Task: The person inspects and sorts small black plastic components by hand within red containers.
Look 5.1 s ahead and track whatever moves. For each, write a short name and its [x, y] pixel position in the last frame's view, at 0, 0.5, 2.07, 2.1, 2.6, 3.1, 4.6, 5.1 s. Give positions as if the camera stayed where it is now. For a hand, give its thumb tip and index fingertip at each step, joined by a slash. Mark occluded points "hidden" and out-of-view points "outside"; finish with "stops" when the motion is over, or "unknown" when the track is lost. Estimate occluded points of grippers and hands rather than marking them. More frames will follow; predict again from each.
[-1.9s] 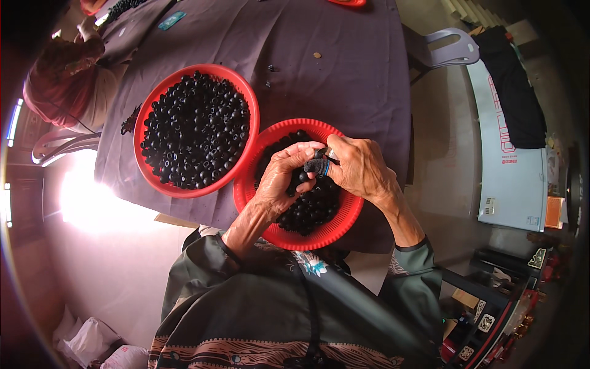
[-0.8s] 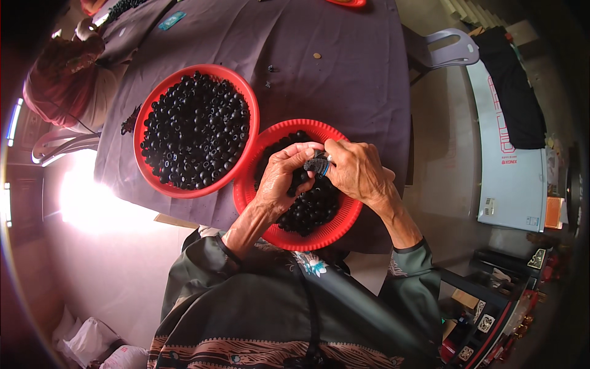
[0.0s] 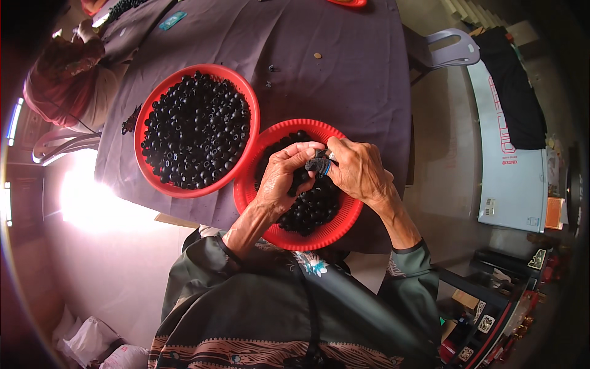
small trimming knife: [330, 156] [342, 159] [335, 156] [335, 157] [331, 156] stops
right hand: [316, 159]/[336, 155] [329, 163]/[341, 154] [318, 163]/[336, 155] [318, 164]/[336, 156] [314, 163]/[338, 155] [315, 162]/[335, 158] [316, 161]/[335, 157] [314, 165]/[334, 157]

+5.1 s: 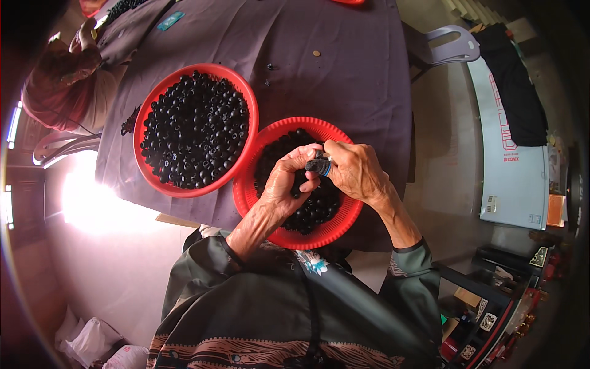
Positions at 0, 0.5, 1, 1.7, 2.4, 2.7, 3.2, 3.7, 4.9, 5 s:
left hand: [310, 152]/[317, 146] [309, 149]/[317, 146] [302, 143]/[317, 147] [293, 139]/[304, 140] [303, 145]/[313, 143] [304, 146]/[315, 141] [309, 147]/[318, 144] stops
right hand: [313, 163]/[333, 155] [315, 159]/[337, 152] [331, 158]/[341, 152] [327, 161]/[336, 151] [327, 158]/[324, 146] [327, 157]/[337, 151] [315, 161]/[335, 151] [318, 158]/[333, 154] [313, 163]/[340, 153] [313, 163]/[339, 153]

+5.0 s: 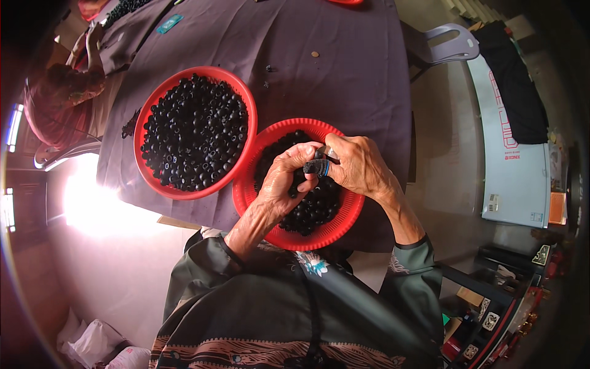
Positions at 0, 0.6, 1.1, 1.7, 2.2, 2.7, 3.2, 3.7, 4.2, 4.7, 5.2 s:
small trimming knife: [330, 153] [327, 157] [333, 154] [341, 151] [339, 153] [338, 154] [338, 155] [343, 150] [336, 147] [330, 150] [328, 150]
handful of black plastic beads: [298, 178] [299, 178] [300, 178] [296, 171] [295, 169] [294, 167] [293, 167] [294, 170] [294, 174] stops
left hand: [311, 149]/[320, 146] [312, 150]/[318, 147] [311, 149]/[320, 147] [298, 139]/[309, 146] [296, 140]/[311, 139] [294, 135]/[303, 140] [293, 141]/[307, 134] [295, 136]/[308, 135] [305, 146]/[314, 139] stops
right hand: [311, 165]/[337, 154] [320, 159]/[331, 154] [313, 161]/[337, 151] [326, 157]/[340, 149] [336, 159]/[339, 150] [333, 160]/[336, 153] [333, 161]/[339, 156] [333, 158]/[338, 151] [324, 153]/[331, 146] [318, 157]/[332, 149] [312, 156]/[333, 150]

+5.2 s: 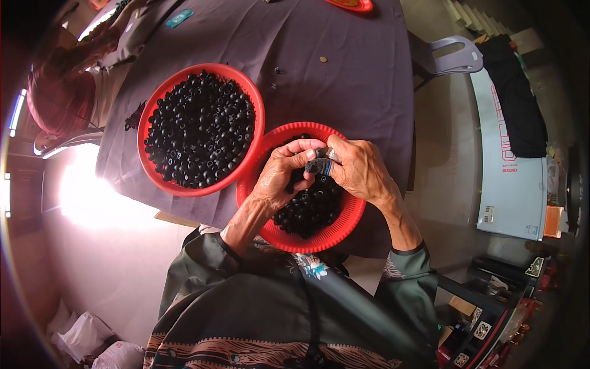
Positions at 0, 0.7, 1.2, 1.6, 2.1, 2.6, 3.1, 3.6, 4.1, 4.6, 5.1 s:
small trimming knife: [333, 155] [329, 158] [336, 156] [331, 156] [336, 157] [341, 161] [343, 165] [343, 159] [344, 160] [342, 155] [339, 156]
black plastic bead: [320, 152] [320, 155] [321, 154] [322, 154] [323, 155] [325, 159] [328, 162] hidden hidden hidden hidden
left hand: [312, 151]/[320, 147] [313, 151]/[319, 150] [312, 150]/[321, 148] [313, 153]/[321, 147] [315, 152]/[324, 148] [314, 154]/[327, 149] [318, 155]/[331, 154] [313, 149]/[321, 146] [309, 152]/[318, 150] [313, 151]/[321, 148] [305, 146]/[313, 145]
right hand: [317, 159]/[338, 155] [323, 159]/[333, 157] [316, 163]/[341, 155] [319, 159]/[337, 156] [326, 159]/[340, 156] [323, 172]/[345, 158] [332, 169]/[346, 159] [338, 162]/[346, 156] [342, 167]/[342, 155] [335, 161]/[339, 153] [334, 162]/[337, 152]

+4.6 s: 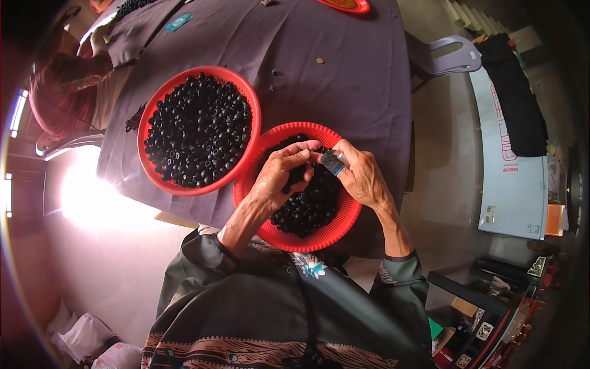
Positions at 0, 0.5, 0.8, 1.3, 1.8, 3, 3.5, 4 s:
small trimming knife: [338, 155] [334, 155] [329, 155] [334, 158] [332, 158] [325, 162] stops
black plastic bead: hidden [310, 151] [315, 154] [316, 156] stops
right hand: [331, 160]/[335, 153] [329, 161]/[333, 151] [327, 162]/[329, 154] [321, 163]/[336, 156] [318, 165]/[335, 155] [318, 166]/[332, 163] [313, 167]/[337, 159] [325, 162]/[334, 160]

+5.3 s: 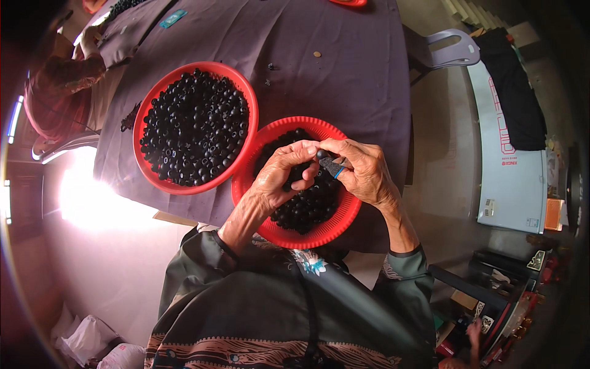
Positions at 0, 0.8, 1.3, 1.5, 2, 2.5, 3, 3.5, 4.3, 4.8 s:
small trimming knife: [338, 160] [335, 156] [334, 157] [332, 157] [334, 155] [329, 156] [341, 155] [336, 156] [309, 172] [340, 148]
left hand: [313, 149]/[321, 150] [313, 154]/[320, 146] [312, 152]/[319, 149] [312, 153]/[320, 150] [312, 151]/[320, 148] [310, 151]/[317, 147] [296, 143]/[307, 140] [284, 131]/[304, 137] [287, 130]/[311, 137] [297, 137]/[309, 140]
right hand: [335, 164]/[326, 144] [327, 163]/[338, 153] [330, 162]/[336, 154] [329, 162]/[334, 155] [320, 161]/[337, 155] [316, 161]/[335, 155] [335, 160]/[345, 154] [333, 163]/[337, 155] [317, 173]/[301, 156] [330, 158]/[321, 139]

